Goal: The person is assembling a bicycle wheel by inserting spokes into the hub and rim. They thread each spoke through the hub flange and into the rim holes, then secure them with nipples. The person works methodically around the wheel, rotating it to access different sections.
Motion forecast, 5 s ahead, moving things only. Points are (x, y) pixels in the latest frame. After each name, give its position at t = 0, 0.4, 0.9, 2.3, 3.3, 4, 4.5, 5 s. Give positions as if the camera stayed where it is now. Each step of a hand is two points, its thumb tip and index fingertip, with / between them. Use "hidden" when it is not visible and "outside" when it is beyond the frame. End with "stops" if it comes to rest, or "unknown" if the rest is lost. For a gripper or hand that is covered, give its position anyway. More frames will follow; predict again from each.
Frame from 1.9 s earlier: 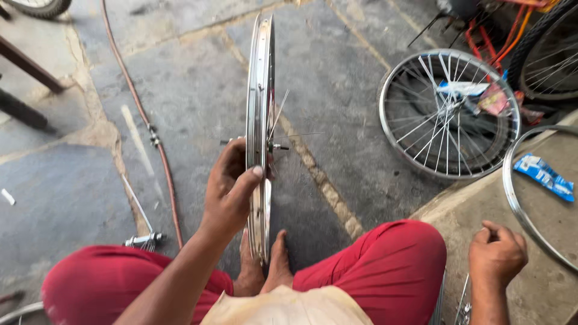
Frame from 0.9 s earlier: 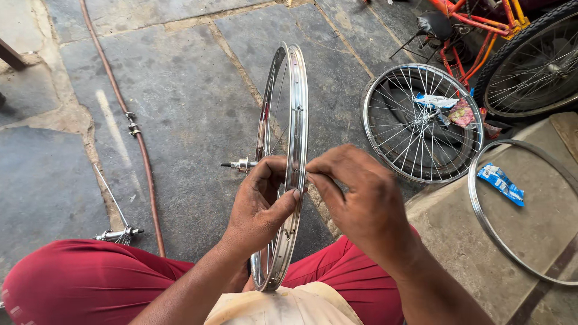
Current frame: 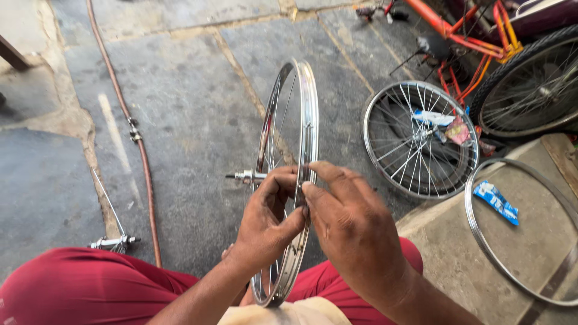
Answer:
partly laced chrome bicycle wheel: (285, 179) (283, 180) (284, 176) (282, 175) (274, 179) (253, 171) stops
left hand: (308, 213)/(306, 186) (291, 199)/(301, 186) (299, 191)/(302, 188) (291, 179)/(306, 169) (265, 187)/(278, 173) (243, 175)/(258, 177) (257, 55)/(255, 72) (261, 66)/(256, 78)
right hand: (309, 199)/(309, 185) (314, 191)/(306, 181) (316, 195)/(308, 182) (307, 196)/(312, 187) (315, 176)/(319, 167) (257, 199)/(260, 197) (254, 164)/(254, 158) (251, 153)/(249, 148)

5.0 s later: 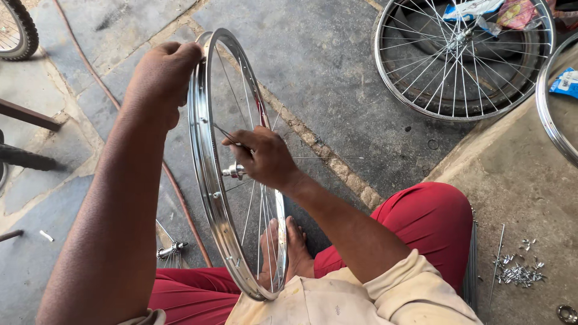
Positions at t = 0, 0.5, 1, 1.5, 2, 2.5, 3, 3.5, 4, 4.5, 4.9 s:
partly laced chrome bicycle wheel: (239, 166) (237, 173) (239, 170) (239, 171) (239, 172) (241, 168) (268, 172) (268, 173) (264, 176) (253, 179) (250, 180)
left hand: (194, 51)/(200, 65) (192, 96)/(214, 97) (205, 155)/(226, 150) (208, 165)/(227, 162) (204, 157)/(232, 165) (200, 163)/(222, 171) (247, 186)/(255, 183) (238, 193)/(239, 176) (266, 185)/(263, 162) (279, 185)/(279, 154) (273, 181)/(277, 154)
right hand: (232, 146)/(229, 141) (277, 153)/(277, 140) (274, 192)/(269, 188) (259, 130)/(267, 130) (243, 144)/(240, 122) (223, 132)/(234, 96) (511, 249)/(514, 243) (495, 260)/(498, 258) (407, 167)/(403, 155) (262, 163)/(262, 154) (263, 178)/(259, 157)

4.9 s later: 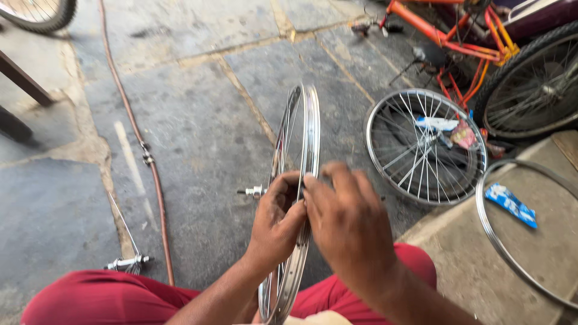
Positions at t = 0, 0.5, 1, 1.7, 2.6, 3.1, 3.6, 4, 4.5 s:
partly laced chrome bicycle wheel: (289, 197) (293, 193) (295, 192) (292, 189) (283, 192) (283, 188) (283, 185) (297, 194) (295, 196)
left hand: (304, 204)/(310, 183) (305, 181)/(311, 178) (303, 172)/(314, 171) (300, 172)/(313, 171) (279, 85)/(279, 101) unknown
right hand: (309, 196)/(312, 179) (308, 202)/(317, 177) (304, 200)/(316, 175) (301, 202)/(312, 175) (274, 237)/(290, 192) outside/(476, 324) (479, 313)/(480, 312) (391, 214)/(396, 207) (308, 192)/(312, 184)

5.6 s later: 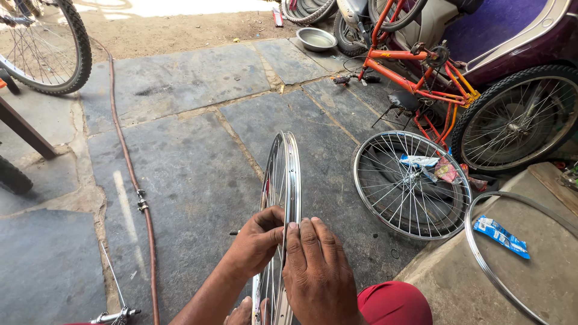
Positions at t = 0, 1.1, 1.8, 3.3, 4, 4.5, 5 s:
left hand: (284, 227)/(289, 221) (279, 225)/(290, 218) (289, 238)/(279, 225) (260, 237)/(261, 233) (279, 224)/(291, 218) (277, 225)/(287, 215) (263, 235)/(275, 227)
right hand: (287, 255)/(295, 225) (283, 257)/(292, 223) (264, 242)/(249, 245) (276, 258)/(276, 259) (281, 229)/(288, 215) (285, 229)/(290, 216) (290, 218)/(293, 225)

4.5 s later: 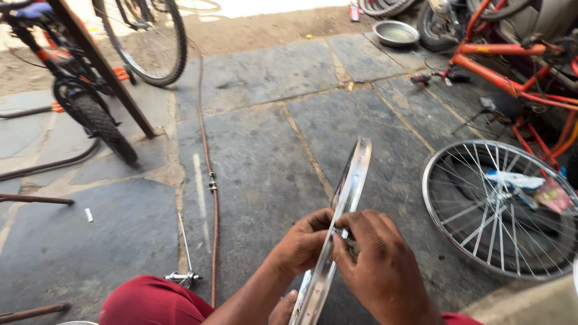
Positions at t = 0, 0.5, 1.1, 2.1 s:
left hand: (331, 228)/(343, 220) (316, 236)/(329, 229) (334, 249)/(332, 228) (321, 243)/(329, 219)
right hand: (340, 235)/(347, 222) (346, 223)/(347, 230) (330, 214)/(326, 199) (327, 263)/(339, 241)

